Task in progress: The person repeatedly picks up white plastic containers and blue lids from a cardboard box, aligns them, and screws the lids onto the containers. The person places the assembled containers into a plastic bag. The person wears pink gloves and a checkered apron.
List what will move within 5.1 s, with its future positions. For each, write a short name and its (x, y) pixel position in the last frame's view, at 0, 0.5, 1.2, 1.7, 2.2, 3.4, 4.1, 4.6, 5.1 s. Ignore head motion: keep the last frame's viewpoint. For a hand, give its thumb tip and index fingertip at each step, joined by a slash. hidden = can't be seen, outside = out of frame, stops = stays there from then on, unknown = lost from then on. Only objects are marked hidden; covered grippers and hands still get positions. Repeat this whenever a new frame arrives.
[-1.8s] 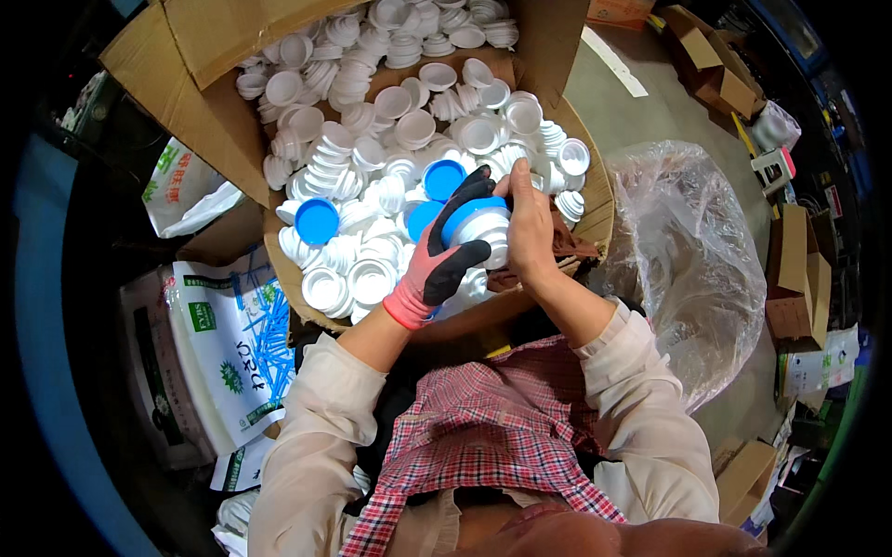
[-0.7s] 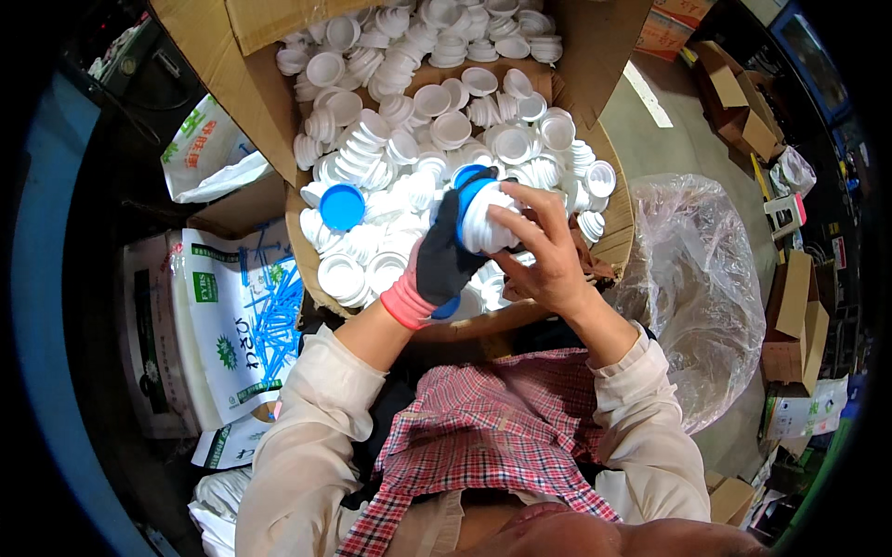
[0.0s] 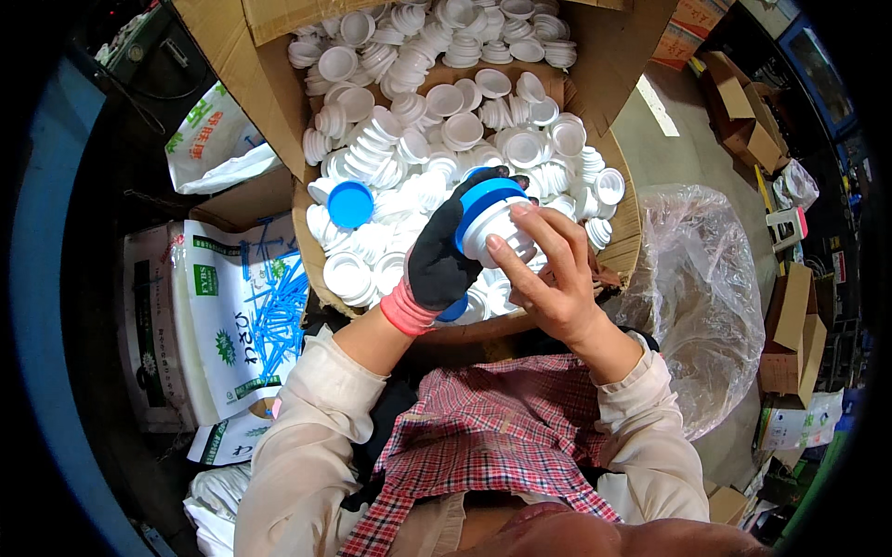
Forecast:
blue lid: (486, 198) (495, 197) (529, 207) (577, 196) (566, 211) stops
white plastic container: (502, 234) (504, 232) (529, 229) (570, 208) (557, 203) stops
blue lid: (452, 306) (452, 306) (452, 306) (452, 306) (449, 299) (457, 215) (443, 201) (462, 211) (471, 212)
white plastic container: hidden hidden hidden (611, 185) (608, 181) (528, 240) (523, 245) (486, 230) (487, 233)
left hand: (470, 224)/(486, 185) (466, 231)/(481, 193) (502, 247)/(487, 209) (462, 273)/(458, 245) (440, 283)/(443, 265) (435, 204)/(452, 183) (400, 161)/(458, 145) (482, 216)/(481, 178) (490, 228)/(477, 176)
right hand: (514, 266)/(493, 240) (515, 267)/(491, 237) (563, 180)/(543, 206) (561, 196)/(577, 184) (596, 185)/(608, 178) (543, 274)/(530, 213) (522, 283)/(520, 210) (494, 268)/(496, 205) (497, 269)/(496, 210)

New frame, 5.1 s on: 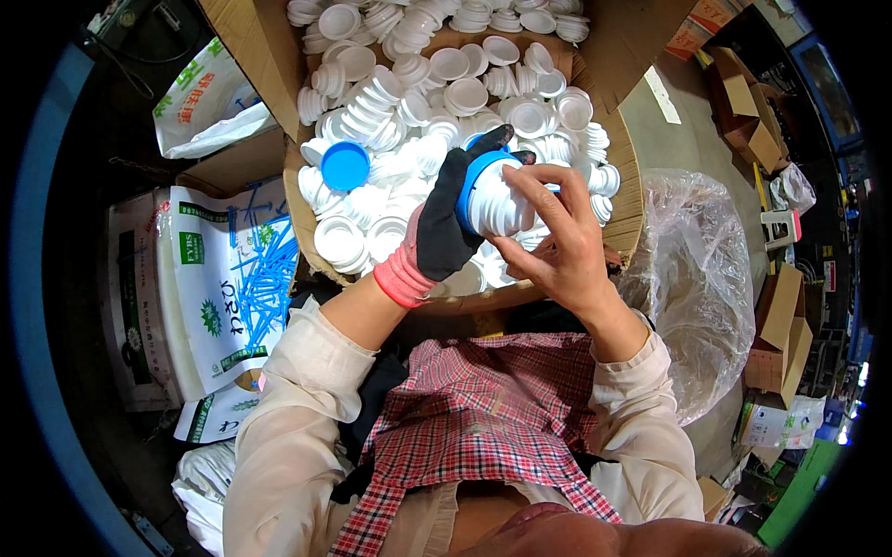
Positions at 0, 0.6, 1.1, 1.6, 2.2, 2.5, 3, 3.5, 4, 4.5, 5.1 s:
blue lid: (482, 175) (520, 173) (519, 167) (599, 192) stops
white plastic container: (500, 199) (524, 194) (522, 195) (597, 205) (606, 209) stops
blue lid: (466, 189) (466, 189) (469, 191) (471, 192) (443, 169) (444, 162) (456, 166) (480, 166) (477, 156) (480, 157) (514, 176)
white plastic container: hidden hidden hidden hidden hidden (532, 207) (558, 176) (545, 180) (496, 184) (499, 182) (518, 196)
left hand: (497, 196)/(485, 140) (514, 216)/(501, 164) (492, 193)/(491, 175) (460, 169)/(456, 158) (402, 131)/(455, 132) (400, 123)/(468, 131) (410, 123)/(481, 140) (496, 187)/(489, 142) (493, 213)/(469, 155) (502, 203)/(500, 142) (505, 204)/(483, 172)
right hand: (505, 239)/(510, 175) (549, 153)/(529, 168) (550, 140)/(519, 160) (591, 186)/(601, 172) (528, 173)/(533, 152) (530, 206)/(544, 189) (584, 169)/(562, 142) (531, 216)/(554, 142) (493, 225)/(511, 159) (495, 228)/(518, 155) (538, 139)/(521, 163)

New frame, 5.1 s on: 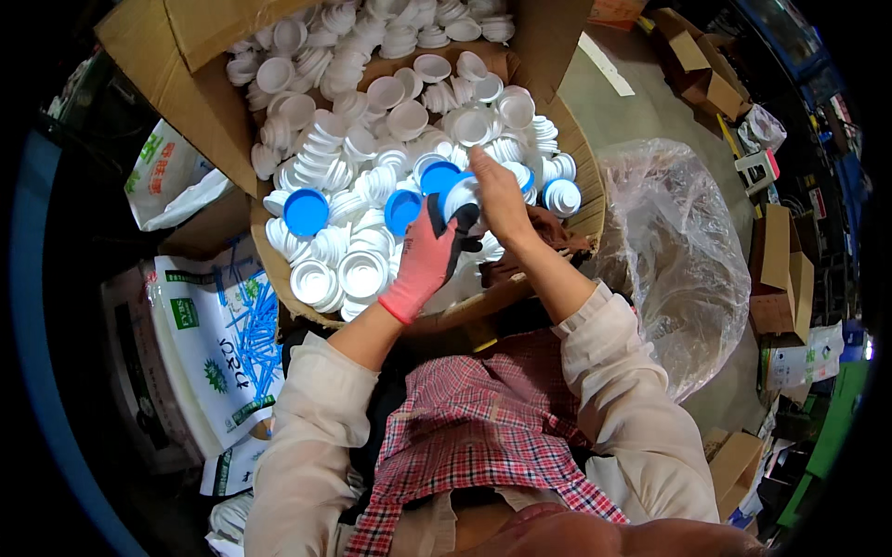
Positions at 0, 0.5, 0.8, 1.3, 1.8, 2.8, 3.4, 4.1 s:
blue lid: (456, 189) (511, 160) (539, 146) stops
white plastic container: (463, 207) (512, 175) (536, 159) stops
blue lid: (439, 178) (439, 178) (424, 170) (366, 189) (386, 191) (381, 201) (384, 200) (418, 182)
white plastic container: hidden hidden hidden (483, 208) (495, 194) (475, 182) (424, 206) (445, 204)
left hand: (456, 217)/(430, 191) (386, 171)/(388, 164) (362, 176)/(383, 183) (338, 165)/(398, 150) (332, 164)/(392, 147) (372, 189)/(418, 158) (435, 231)/(422, 174) (451, 225)/(442, 164)
right hand: (470, 148)/(464, 174) (513, 149)/(509, 128) (458, 183)/(453, 177) (483, 245)/(464, 221) (514, 210)/(486, 164) (473, 225)/(478, 175) (456, 239)/(424, 201) (481, 166)/(460, 160)

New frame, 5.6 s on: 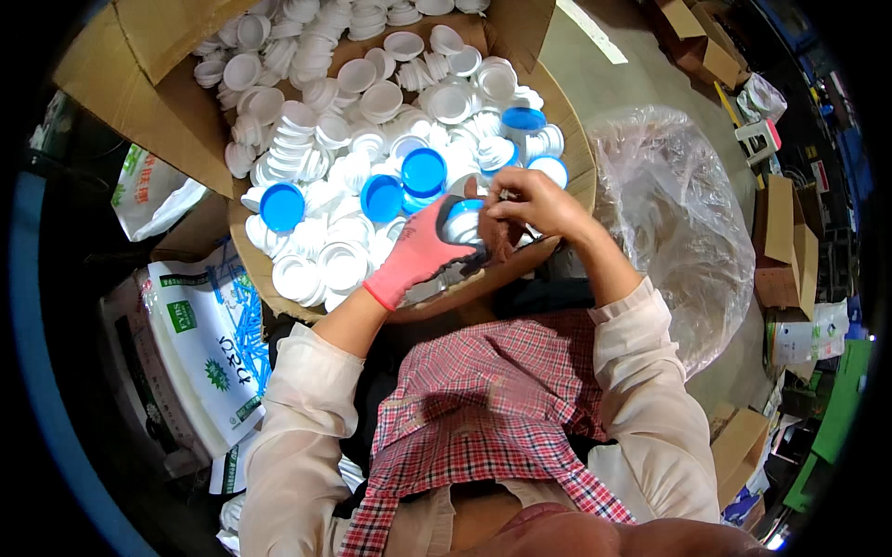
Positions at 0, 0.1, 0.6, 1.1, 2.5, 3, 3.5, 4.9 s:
blue lid: (467, 209) (455, 189) (479, 112) (448, 128) stops
white plastic container: (466, 228) (456, 209) (472, 126) (460, 124) stops
blue lid: (424, 170) (424, 170) (424, 170) (361, 186) (362, 174) (371, 179) (384, 170) (429, 171)
white plastic container: hidden hidden hidden hidden (451, 155) (428, 161) (383, 193) (431, 192)
brown cloth: (502, 230) (498, 228) (461, 245) stops
left hand: (474, 248)/(454, 197) (465, 231)/(444, 189) (363, 162)/(366, 155) (300, 160)/(357, 146) (286, 158)/(366, 134) (301, 162)/(371, 141) (397, 202)/(364, 153) (428, 213)/(410, 174)
right hand: (498, 217)/(498, 209) (497, 214)/(489, 189) (449, 143)/(460, 129) (434, 175)/(450, 175) (501, 175)/(471, 116) (460, 163)/(455, 132) (399, 233)/(358, 196) (447, 123)/(432, 163)

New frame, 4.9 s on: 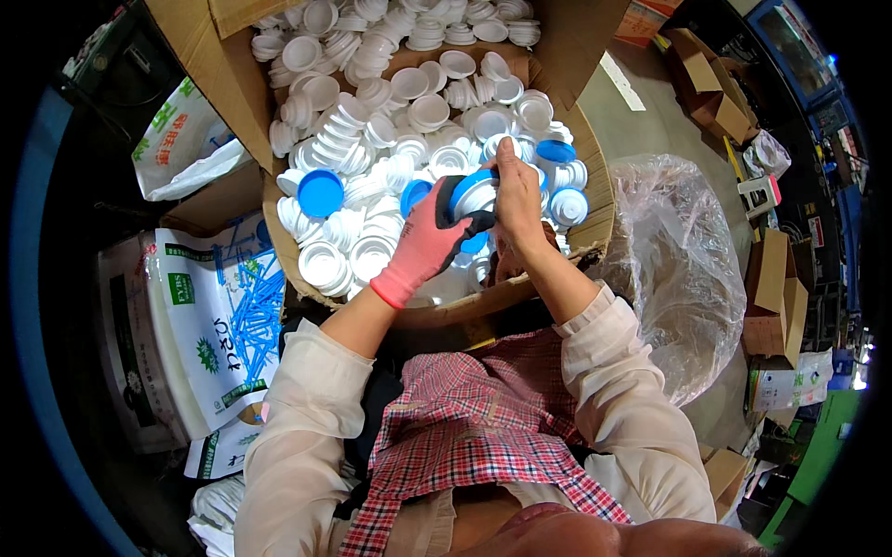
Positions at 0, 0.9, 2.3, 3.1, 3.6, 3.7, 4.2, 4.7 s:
white plastic container: hidden hidden (526, 180) (526, 180) (526, 180) (526, 180) (483, 209) hidden
blue lid: (563, 196) (563, 196) (563, 196) (563, 196) (566, 188) (543, 163) (505, 202) (644, 172)
white plastic container: (569, 207) (569, 207) (569, 207) (569, 207) (568, 201) (543, 177) (510, 214) (636, 183)
blue lid: (471, 184) (477, 188) (541, 149) hidden hidden hidden hidden hidden
white plastic container: (478, 202) (486, 210) (546, 164) hidden hidden hidden hidden hidden
brown cloth: (513, 258) (526, 211) (541, 240) stops
left hand: (473, 220)/(460, 182) (481, 211)/(482, 202) (475, 195)/(478, 192) (464, 192)/(465, 189) (465, 195)/(464, 184) (464, 193)/(463, 184) (442, 181)/(439, 173) (458, 221)/(452, 203)
right hand: (505, 142)/(481, 175) (542, 208)/(541, 199) (539, 168)/(545, 141) (617, 259)/(622, 254) (563, 215)/(571, 186) (537, 190)/(544, 169) (510, 229)/(506, 194) (621, 198)/(645, 185)

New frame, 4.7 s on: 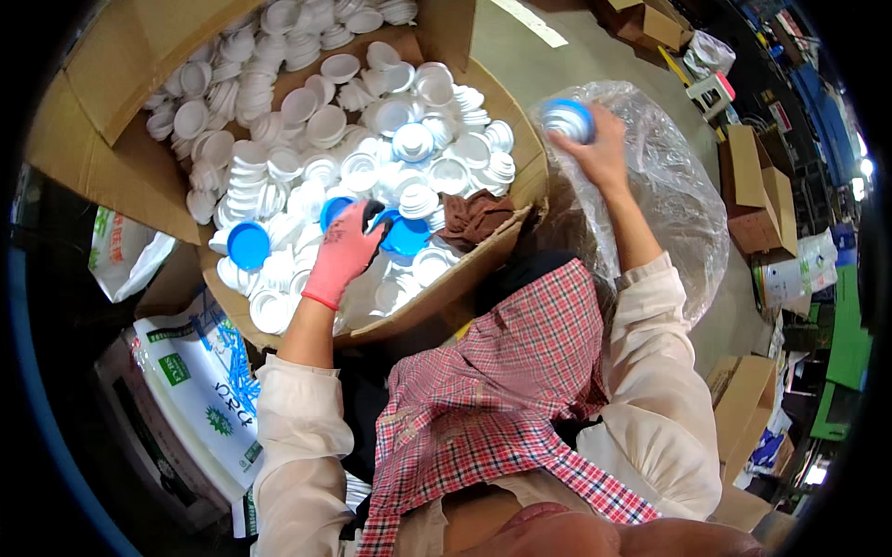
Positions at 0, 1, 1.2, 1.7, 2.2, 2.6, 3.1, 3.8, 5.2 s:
blue lid: (403, 231) (401, 226) (362, 218) (364, 200) (324, 208) (335, 217) (354, 210) (351, 199) (389, 187)
white plastic container: hidden hidden hidden hidden hidden (449, 167) (421, 173) (373, 211) (403, 203)
brown cloth: (475, 219) (463, 224) (430, 221) (341, 269) (397, 271) stops
left hand: (384, 226)/(374, 209) (382, 211)/(372, 205) (362, 213)/(358, 208) (334, 199)/(378, 189) (271, 188)/(322, 171) (284, 183)/(357, 168) (306, 186)/(364, 162) (395, 228)/(358, 176) (392, 219)/(371, 192)
right hand: (552, 147)/(576, 125) (476, 221)/(483, 201) (436, 195)/(446, 178) (373, 252)/(357, 236) (457, 168)/(463, 159) (456, 164)/(467, 156) (420, 218)/(405, 156) (394, 239)/(364, 191) (408, 134)/(407, 177)

